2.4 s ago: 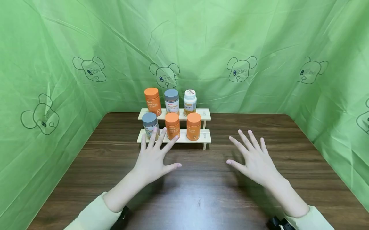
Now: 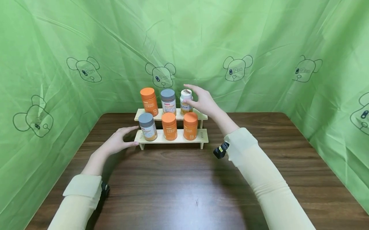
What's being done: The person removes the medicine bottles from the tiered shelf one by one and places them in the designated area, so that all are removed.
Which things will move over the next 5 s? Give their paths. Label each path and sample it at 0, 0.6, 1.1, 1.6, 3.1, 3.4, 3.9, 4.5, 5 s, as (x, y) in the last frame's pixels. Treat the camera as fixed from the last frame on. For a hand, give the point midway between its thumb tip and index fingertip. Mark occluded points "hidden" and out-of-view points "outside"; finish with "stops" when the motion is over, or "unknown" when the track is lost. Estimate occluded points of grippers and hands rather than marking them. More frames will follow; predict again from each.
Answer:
small white bottle with yellow label: (186, 102) (187, 102) (188, 102) (197, 101) (224, 113) (224, 117) stops
right hand: (182, 92) (183, 93) (186, 91) (195, 90) (225, 105) (225, 109) (225, 111) (226, 107) (225, 101)

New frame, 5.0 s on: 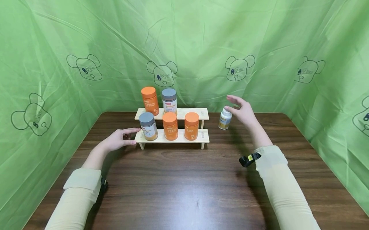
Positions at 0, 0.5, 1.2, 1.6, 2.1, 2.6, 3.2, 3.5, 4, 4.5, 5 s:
gray-capped supplement bottle: (170, 102) (170, 102) (170, 102) (170, 102) (170, 102) (170, 102) (169, 102) (169, 102) (171, 101) (175, 99) (183, 93)
right hand: (226, 101) (221, 96) (205, 88) (189, 88) (173, 92) (167, 94) (165, 93) (165, 93) (166, 92) (171, 88) (179, 82)

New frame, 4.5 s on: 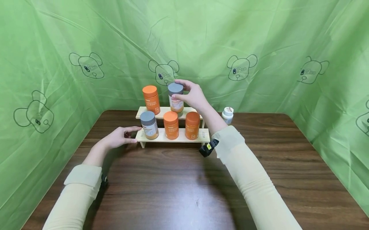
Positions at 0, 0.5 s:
gray-capped supplement bottle: (176, 98) (183, 92)
right hand: (172, 87) (180, 81)

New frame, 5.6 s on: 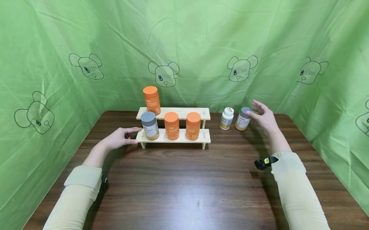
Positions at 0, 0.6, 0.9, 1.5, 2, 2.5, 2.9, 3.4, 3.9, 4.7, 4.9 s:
right hand: (251, 105) (248, 98) (243, 93) (227, 82) (206, 80) (186, 78) (170, 80) (155, 86) (148, 91) stops

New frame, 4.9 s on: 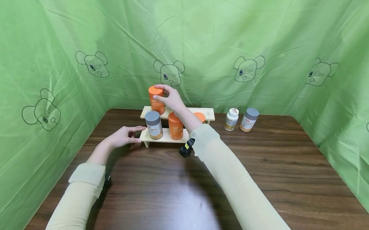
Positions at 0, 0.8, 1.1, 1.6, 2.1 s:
orange supplement bottle: (157, 100) (161, 96) (165, 95) (172, 92) (187, 87)
right hand: (152, 90) (157, 86) (162, 84) (168, 81) (185, 74)

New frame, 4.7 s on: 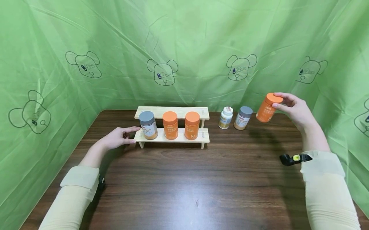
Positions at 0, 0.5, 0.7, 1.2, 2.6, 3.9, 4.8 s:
orange supplement bottle: (269, 107) (266, 115) (264, 117) (260, 121) stops
right hand: (275, 99) (271, 107) (270, 109) (265, 113) (266, 107) (235, 106) (201, 117)

